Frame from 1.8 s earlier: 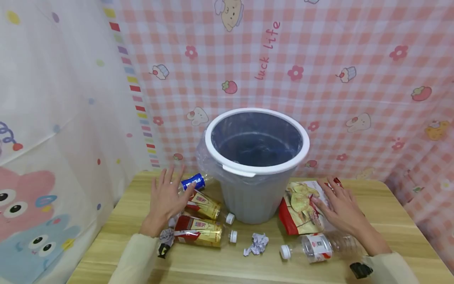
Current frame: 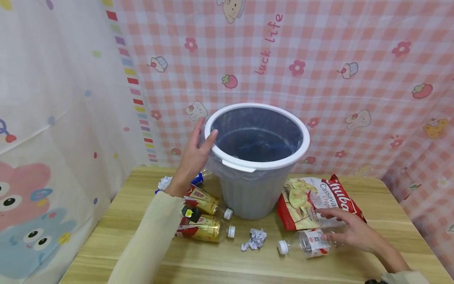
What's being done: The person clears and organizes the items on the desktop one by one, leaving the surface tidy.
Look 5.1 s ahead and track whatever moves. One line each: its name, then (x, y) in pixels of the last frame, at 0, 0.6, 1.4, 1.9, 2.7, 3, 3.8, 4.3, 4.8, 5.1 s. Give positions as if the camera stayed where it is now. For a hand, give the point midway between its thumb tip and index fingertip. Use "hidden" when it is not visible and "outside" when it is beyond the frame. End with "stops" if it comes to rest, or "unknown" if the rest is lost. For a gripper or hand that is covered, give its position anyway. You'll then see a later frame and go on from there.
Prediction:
clear plastic bottle with red and white label: (317, 243) (316, 242) (315, 243) (313, 242) (316, 230) (318, 227) (325, 215) (330, 208) (334, 201) (339, 195)
right hand: (314, 220) (308, 231) (307, 234) (305, 233) (307, 224) (308, 220) (317, 209) (322, 201) (325, 194) (330, 188)

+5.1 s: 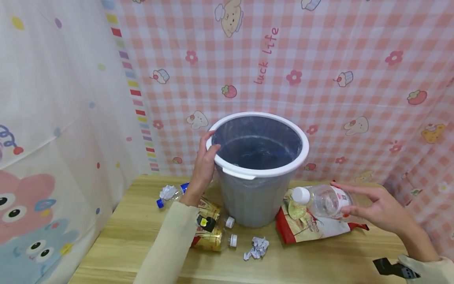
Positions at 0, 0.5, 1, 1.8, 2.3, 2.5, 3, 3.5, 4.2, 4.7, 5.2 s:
clear plastic bottle with red and white label: (340, 201) (343, 186) (340, 171) (322, 138) (299, 124) (287, 122) (260, 124) (255, 128) (253, 130) (255, 131) (258, 133)
right hand: (331, 195) (333, 181) (332, 167) (317, 135) (295, 119) (284, 117) (258, 121) (253, 123) (253, 125) (255, 125) (256, 128)

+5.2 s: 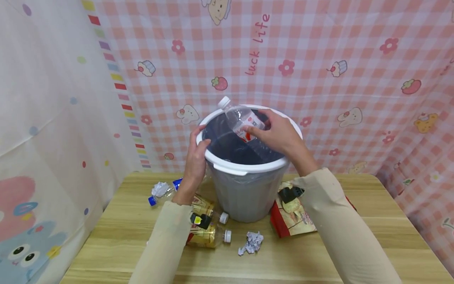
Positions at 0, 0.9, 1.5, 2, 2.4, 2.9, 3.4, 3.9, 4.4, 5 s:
clear plastic bottle with red and white label: (250, 127) (247, 133) (230, 159) stops
red and white cassava chips bag: (296, 211) (296, 211) (296, 211) (296, 211) (296, 211) (296, 211) (296, 211) (296, 211) (296, 211) (311, 207)
right hand: (248, 121) (249, 128) (250, 125) (253, 119) (262, 123) (279, 130) (295, 145) (295, 172) (293, 200) (297, 217)

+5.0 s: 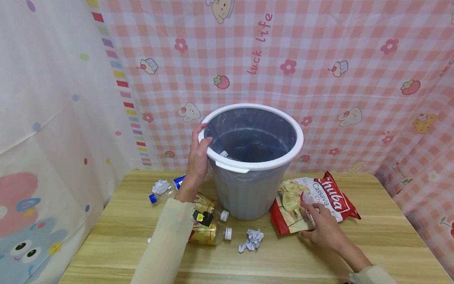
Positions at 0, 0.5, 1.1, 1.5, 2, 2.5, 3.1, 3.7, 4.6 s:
red and white cassava chips bag: (314, 203) (315, 201) (316, 197) (316, 196) (317, 196) (318, 195) (320, 193) (319, 192) (312, 190)
right hand: (296, 215) (298, 213) (303, 208) (307, 205) (305, 203) (308, 199) (315, 195) (321, 188) (321, 182)

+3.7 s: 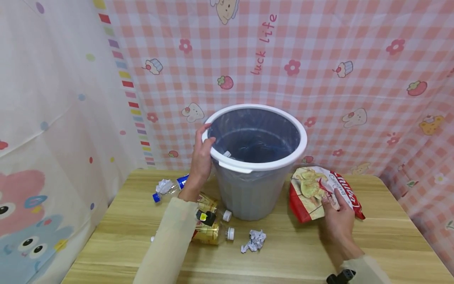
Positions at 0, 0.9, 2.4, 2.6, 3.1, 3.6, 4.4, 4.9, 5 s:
red and white cassava chips bag: (322, 193) (315, 191) (335, 173) (339, 168) (346, 159) (351, 149) (350, 131) (336, 125) (332, 123)
right hand: (325, 190) (325, 184) (348, 162) (354, 158) (364, 149) (372, 139) (372, 118) (359, 110) (355, 108)

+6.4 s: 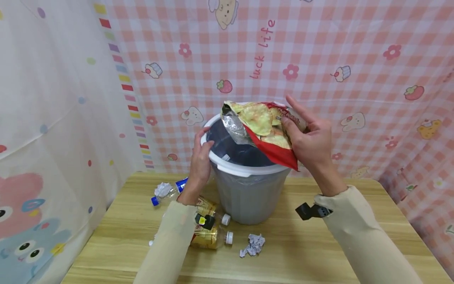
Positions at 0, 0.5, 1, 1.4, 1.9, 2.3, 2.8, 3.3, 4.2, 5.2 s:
red and white cassava chips bag: (265, 130) (256, 129) (254, 132) (253, 137) (251, 143) (251, 145) (250, 145) (248, 146) (252, 161) (252, 161)
right hand: (281, 108) (268, 108) (263, 112) (259, 120) (257, 127) (255, 131) (255, 130) (254, 130) (255, 136) (271, 120)

